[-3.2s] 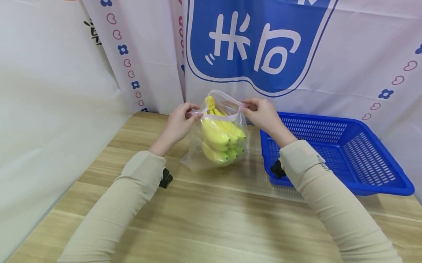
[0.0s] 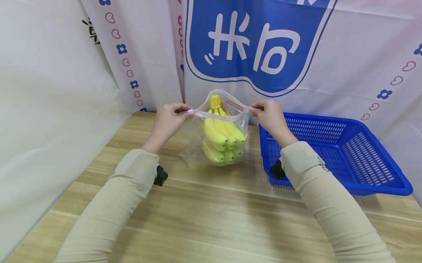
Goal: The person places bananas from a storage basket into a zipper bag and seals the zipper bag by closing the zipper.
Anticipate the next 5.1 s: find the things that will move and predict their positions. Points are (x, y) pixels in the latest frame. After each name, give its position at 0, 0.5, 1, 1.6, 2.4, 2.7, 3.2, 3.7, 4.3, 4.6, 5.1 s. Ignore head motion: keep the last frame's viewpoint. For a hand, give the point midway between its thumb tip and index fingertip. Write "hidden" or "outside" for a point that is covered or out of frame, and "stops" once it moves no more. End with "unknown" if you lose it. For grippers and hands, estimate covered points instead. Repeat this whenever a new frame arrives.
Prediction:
yellow banana bunch: (221, 129) (222, 128) (224, 128) (223, 127) (225, 130) (225, 131) (225, 131) (225, 135) (225, 135) (225, 136) (223, 139)
yellow banana bunch: (222, 151) (222, 151) (223, 151) (223, 150) (222, 156) (222, 157) (223, 157) (223, 164) (222, 165) (222, 166) (220, 168)
left hand: (187, 112) (181, 110) (175, 109) (181, 105) (188, 105) (190, 106) (192, 107) (194, 109) (193, 107) (194, 108) (196, 110)
right hand: (245, 109) (246, 109) (249, 110) (246, 102) (224, 105) (224, 102) (222, 103) (219, 105) (225, 100) (226, 100) (224, 111)

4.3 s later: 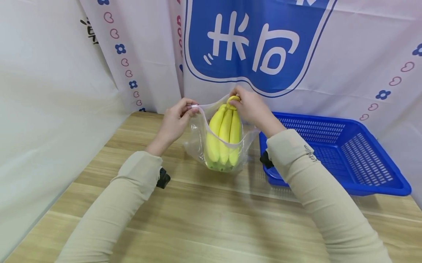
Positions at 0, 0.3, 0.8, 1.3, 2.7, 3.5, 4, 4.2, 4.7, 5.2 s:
clear zipper bag: (220, 135) (220, 135) (219, 137) (219, 136) (221, 136) (220, 135) (219, 134) (219, 133) (218, 130) (218, 126)
yellow banana bunch: (224, 136) (224, 136) (223, 139) (224, 133) (224, 135) (221, 136) (223, 133) (222, 133) (220, 127) (219, 122)
yellow banana bunch: (221, 166) (221, 167) (219, 169) (218, 163) (217, 159) (215, 157) (218, 154) (218, 155) (221, 152) (221, 146)
left hand: (192, 108) (193, 108) (195, 110) (194, 107) (192, 105) (188, 105) (185, 105) (183, 105) (179, 102) (174, 101)
right hand: (224, 101) (225, 101) (223, 111) (226, 103) (233, 109) (229, 107) (240, 118) (243, 125) (237, 114) (245, 104)

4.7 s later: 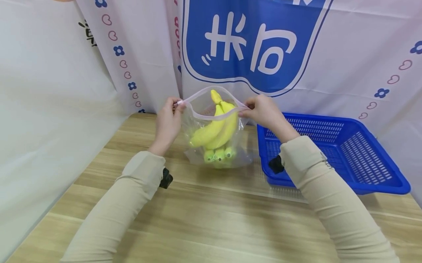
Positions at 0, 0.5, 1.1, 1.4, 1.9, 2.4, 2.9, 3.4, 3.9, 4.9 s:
left hand: (177, 103) (172, 102) (181, 104) (184, 107) (186, 107) (190, 108) (189, 107) (185, 107) (200, 107) (199, 114)
right hand: (235, 114) (242, 104) (241, 98) (225, 91) (195, 104) (191, 107) (199, 110) (208, 113) (208, 111) (210, 116)

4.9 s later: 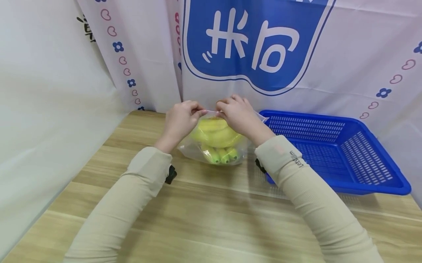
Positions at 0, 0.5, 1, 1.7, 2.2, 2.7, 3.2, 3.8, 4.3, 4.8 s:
left hand: (200, 112) (208, 114) (206, 114) (204, 113) (201, 112) (201, 112) (200, 114) (201, 114) (195, 114) (199, 113)
right hand: (211, 114) (210, 113) (230, 105) (237, 107) (241, 110) (245, 104) (236, 98) (203, 116) (222, 113) (224, 113)

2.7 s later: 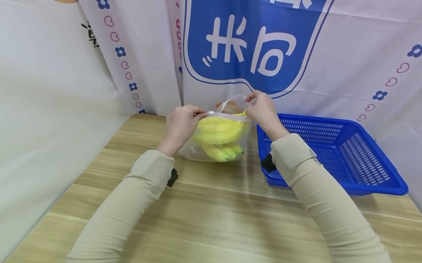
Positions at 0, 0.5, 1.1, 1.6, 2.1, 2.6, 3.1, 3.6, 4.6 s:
clear zipper bag: (217, 133) (217, 132) (217, 134) (215, 137) (216, 137) (218, 139) stops
right hand: (244, 107) (235, 100) (203, 118) (222, 115) (223, 115) (221, 120) (219, 117) (228, 115) (224, 116)

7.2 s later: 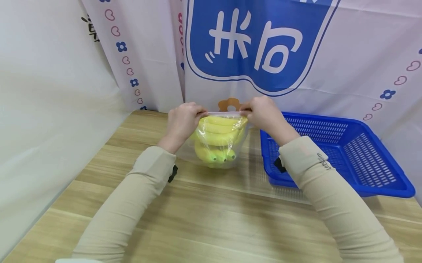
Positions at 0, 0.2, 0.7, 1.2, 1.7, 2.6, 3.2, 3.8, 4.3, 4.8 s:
clear zipper bag: (218, 138) (218, 139) (218, 138) (218, 139) (214, 137) (210, 136) (207, 136) (196, 130) (187, 130) (184, 128)
yellow banana bunch: (220, 129) (221, 131) (221, 130) (221, 130) (215, 129) (212, 128) (209, 127) (199, 122) (188, 126) (184, 127)
yellow banana bunch: (215, 153) (215, 154) (216, 153) (214, 154) (210, 152) (210, 152) (208, 151) (200, 146) (192, 147) (189, 146)
left hand: (202, 114) (202, 115) (203, 115) (203, 114) (195, 114) (177, 112) (175, 112) (165, 114) (155, 121) (152, 124)
right hand: (234, 112) (236, 114) (235, 112) (235, 116) (243, 114) (241, 113) (235, 116) (217, 120) (207, 131) (202, 131)

